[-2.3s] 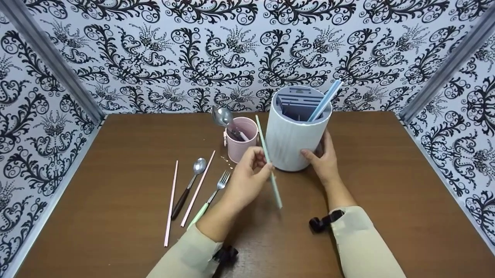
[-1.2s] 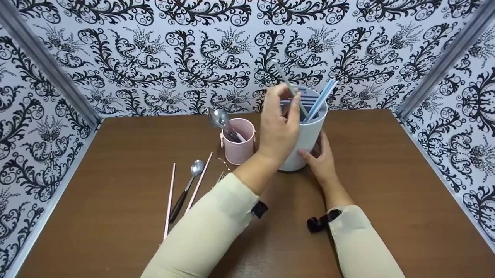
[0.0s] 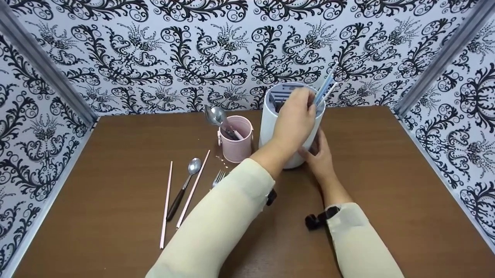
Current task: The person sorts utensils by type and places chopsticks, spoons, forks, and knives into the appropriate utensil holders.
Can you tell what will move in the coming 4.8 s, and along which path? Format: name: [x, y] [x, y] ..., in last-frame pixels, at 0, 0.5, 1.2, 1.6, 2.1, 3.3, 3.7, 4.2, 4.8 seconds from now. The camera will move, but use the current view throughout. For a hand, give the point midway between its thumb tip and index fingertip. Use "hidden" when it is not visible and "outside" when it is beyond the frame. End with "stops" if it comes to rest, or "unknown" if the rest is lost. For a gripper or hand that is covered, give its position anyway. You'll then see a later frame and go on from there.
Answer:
white chopstick: hidden hidden [241, 169] [241, 169] [241, 169] [241, 169] [241, 169] [226, 199] [228, 199]
left hand: [316, 104] [315, 105] [317, 117] [303, 128] [280, 143] [239, 163] [237, 180] [232, 196] [231, 199]

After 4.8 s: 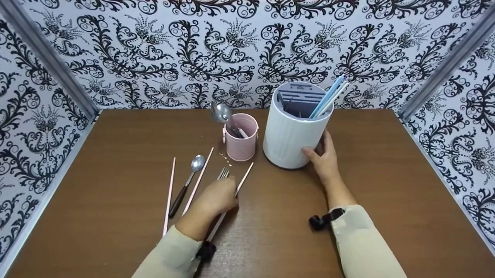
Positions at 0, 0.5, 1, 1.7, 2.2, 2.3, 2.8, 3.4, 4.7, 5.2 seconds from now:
white chopstick: [234, 197] [234, 195] [234, 193] [241, 185] [252, 175] [256, 168] [271, 131] [284, 85] [316, 80] [326, 78]
left hand: [234, 197] [234, 195] [237, 194] [243, 186] [256, 176] [259, 170] [276, 137] [292, 95] [315, 93] [319, 97]

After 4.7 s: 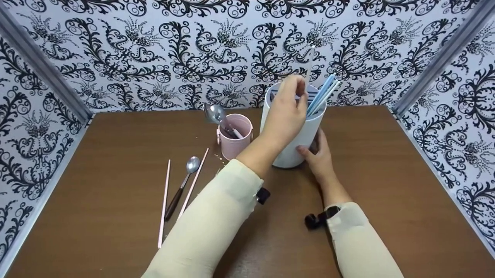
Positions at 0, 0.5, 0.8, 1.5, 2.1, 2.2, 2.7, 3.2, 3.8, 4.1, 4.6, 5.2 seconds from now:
white chopstick: [307, 80] [317, 78] [319, 80] [322, 92] stops
left hand: [307, 93] [311, 96] [313, 99] [313, 99] [316, 104] [315, 106] [305, 121] [278, 137] [242, 153] [230, 152] [222, 156] [217, 176]

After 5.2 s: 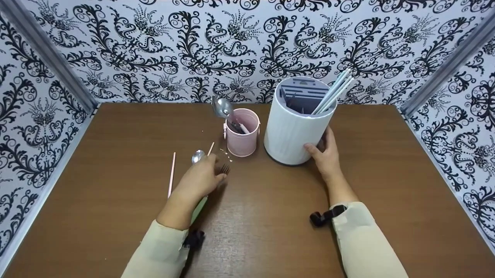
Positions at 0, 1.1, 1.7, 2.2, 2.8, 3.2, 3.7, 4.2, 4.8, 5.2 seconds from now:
fork with green handle: [207, 198] [214, 191] [214, 189] [215, 190] [218, 197] [225, 193] [239, 186] [256, 158] [276, 119] [288, 99]
left hand: [223, 170] [213, 192] [212, 192] [217, 193] [221, 194] [230, 190] [244, 178] [261, 154] [281, 119] [291, 100]

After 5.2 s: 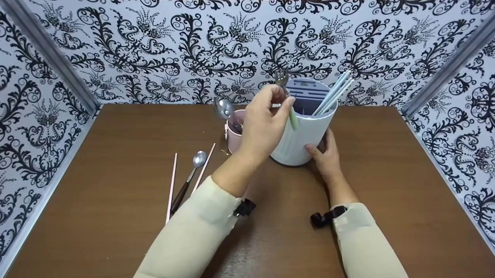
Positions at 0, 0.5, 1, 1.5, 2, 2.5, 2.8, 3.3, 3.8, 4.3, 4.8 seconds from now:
fork with green handle: [288, 100] [290, 98] [299, 99] [299, 95] [301, 91] hidden hidden hidden [292, 96] stops
left hand: [291, 101] [294, 95] [308, 103] [308, 99] [307, 94] [308, 91] [306, 95] [297, 103] [287, 109] [270, 123] [252, 135]

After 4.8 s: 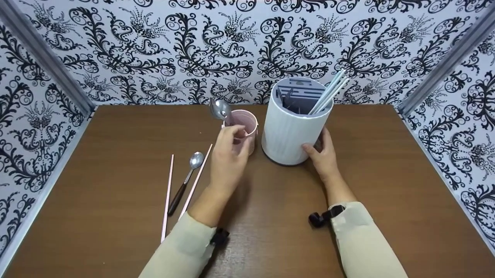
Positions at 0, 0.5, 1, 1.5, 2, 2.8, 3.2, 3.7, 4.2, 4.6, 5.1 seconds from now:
pink chopstick: [195, 182] [195, 182] [195, 182] [195, 182] [195, 182] [195, 182] [205, 164] [205, 167] [205, 170] [204, 176] [205, 176]
left hand: [249, 136] [237, 142] [228, 143] [218, 145] [210, 156] [201, 167] [201, 167] [201, 167] [203, 171] [206, 172] [208, 169]

